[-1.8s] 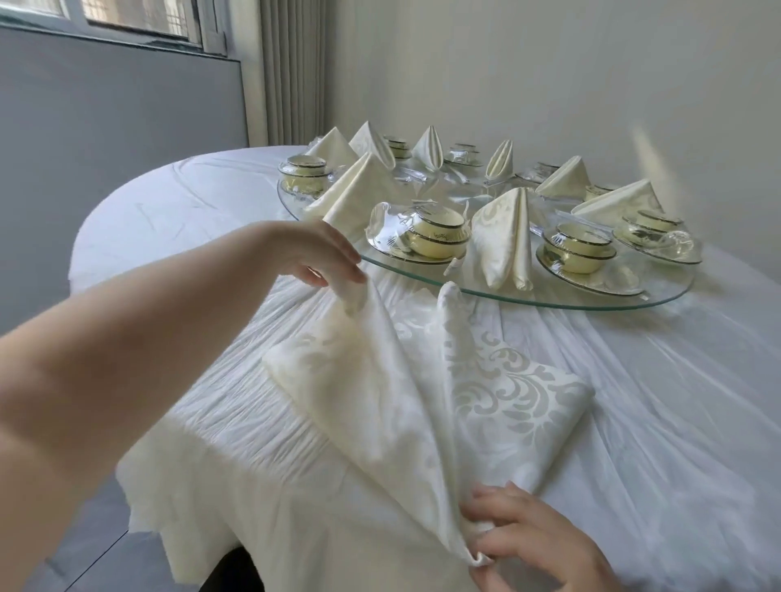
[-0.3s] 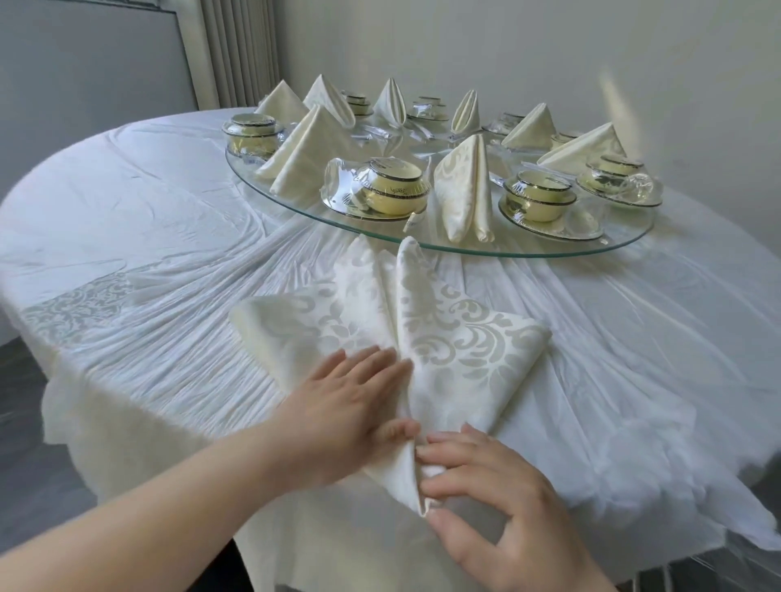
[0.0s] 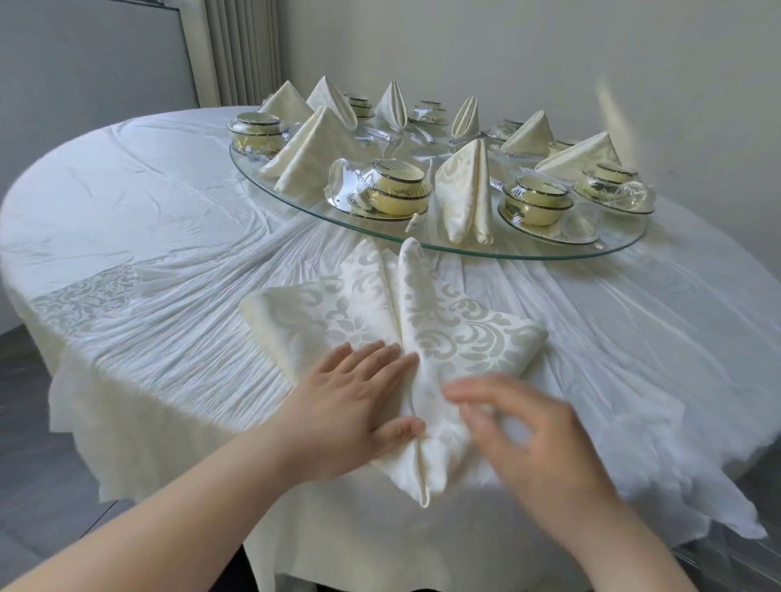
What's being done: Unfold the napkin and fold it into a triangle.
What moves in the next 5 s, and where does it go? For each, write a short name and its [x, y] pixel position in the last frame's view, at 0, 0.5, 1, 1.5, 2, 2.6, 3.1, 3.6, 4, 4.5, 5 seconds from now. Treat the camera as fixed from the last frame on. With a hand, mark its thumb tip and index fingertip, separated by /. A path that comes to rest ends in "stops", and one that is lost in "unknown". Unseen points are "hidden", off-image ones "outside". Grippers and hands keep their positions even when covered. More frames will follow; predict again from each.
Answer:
cream patterned cloth napkin: [405, 354] [397, 353] [399, 354] [400, 355] [397, 358] [397, 356] [402, 354] [442, 349] [416, 412] [403, 389] [415, 375]
left hand: [419, 429]/[426, 332] [428, 449]/[412, 317] [431, 449]/[417, 333] [426, 450]/[422, 333] [352, 356]/[368, 288] [341, 374]/[355, 295] [417, 478]/[426, 414] [431, 283]/[356, 333] [443, 6]/[447, 96] [406, 263]/[409, 271] [356, 283]/[357, 274]
right hand: [439, 398]/[426, 397] [387, 319]/[402, 298] [424, 323]/[414, 288] [462, 322]/[461, 292] [461, 321]/[459, 289] [492, 314]/[491, 291] [420, 461]/[419, 418] [492, 340]/[513, 383] [540, 194]/[537, 226] [447, 303]/[449, 308] [482, 313]/[479, 307]

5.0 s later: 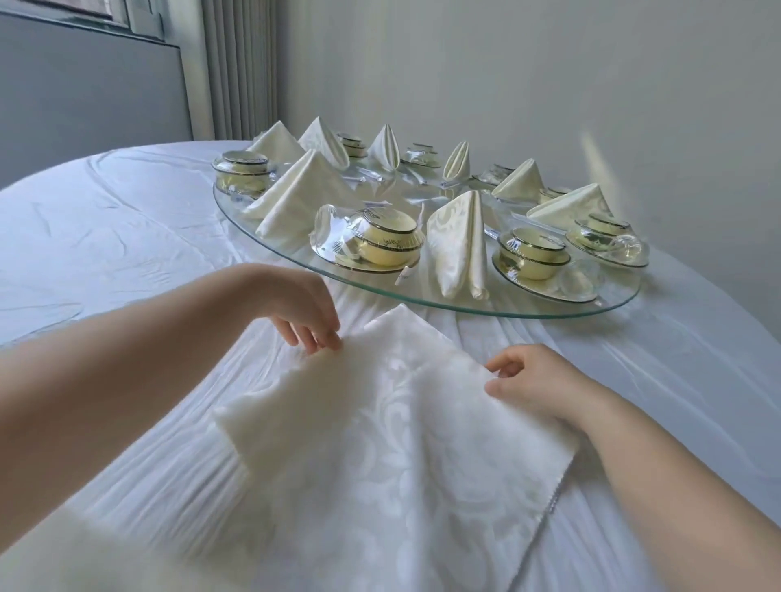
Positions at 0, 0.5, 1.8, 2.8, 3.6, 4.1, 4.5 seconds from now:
cream patterned cloth napkin: [403, 458] [404, 459] [402, 511] [414, 496] [389, 499] [404, 498] [410, 503]
left hand: [338, 346]/[340, 333] [260, 402]/[267, 391] [401, 542]/[371, 419] [430, 518]/[407, 454] [353, 461]/[341, 359] [271, 389]/[280, 384] [270, 416]/[266, 410]
right hand: [480, 383]/[476, 376] [532, 423]/[529, 422] [443, 420]/[439, 369] [532, 449]/[538, 400] [399, 434]/[381, 393] [476, 438]/[461, 389] [489, 464]/[503, 456]

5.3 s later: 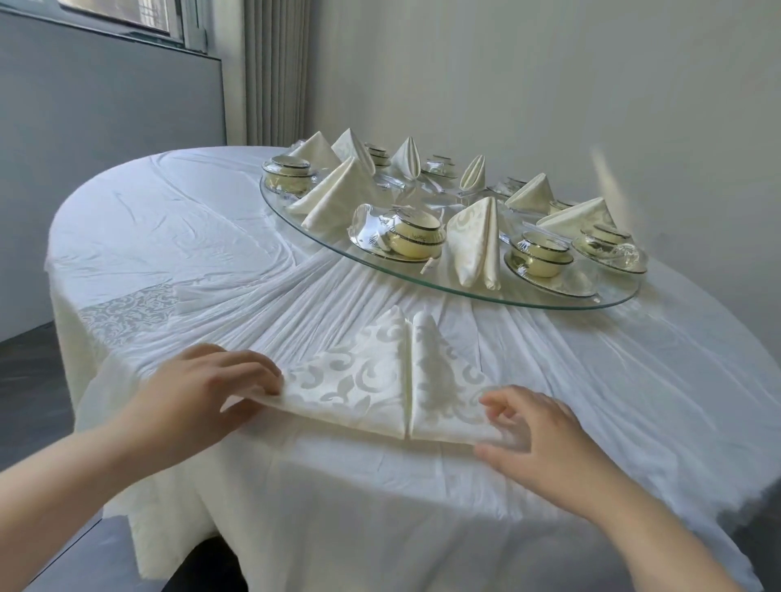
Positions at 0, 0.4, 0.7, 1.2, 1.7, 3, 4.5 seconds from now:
cream patterned cloth napkin: [397, 388] [396, 386] [410, 384] [461, 399] [462, 402] [459, 418] [453, 359]
left hand: [267, 408]/[284, 397] [261, 386]/[285, 370] [324, 326]/[339, 332] [537, 396]/[556, 403] [564, 439]/[566, 394] [461, 341]/[455, 346] [414, 286]/[423, 274]
right hand: [468, 421]/[476, 400] [388, 389]/[382, 392] [447, 374]/[433, 368] [550, 409]/[546, 381] [564, 387]/[564, 379] [534, 425]/[508, 420] [466, 380]/[461, 369]

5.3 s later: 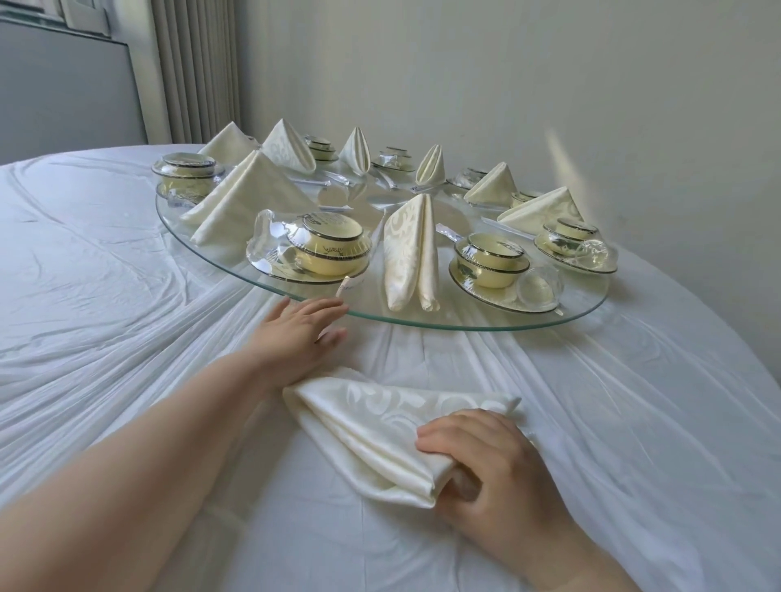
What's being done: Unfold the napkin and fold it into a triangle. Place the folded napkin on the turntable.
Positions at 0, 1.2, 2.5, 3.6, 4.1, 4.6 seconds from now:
cream patterned cloth napkin: [397, 430] [399, 395] [436, 247] [418, 252] [419, 260] [420, 263]
round glass turntable: [386, 236] [383, 231] [340, 212] stops
left hand: [346, 321]/[353, 294] [328, 313]/[340, 287] [339, 332]/[346, 284] stops
right hand: [421, 473]/[416, 443] [474, 413]/[466, 393] [451, 203]/[458, 219] [409, 267]/[441, 273] [408, 192]/[431, 197] [438, 199]/[447, 208]

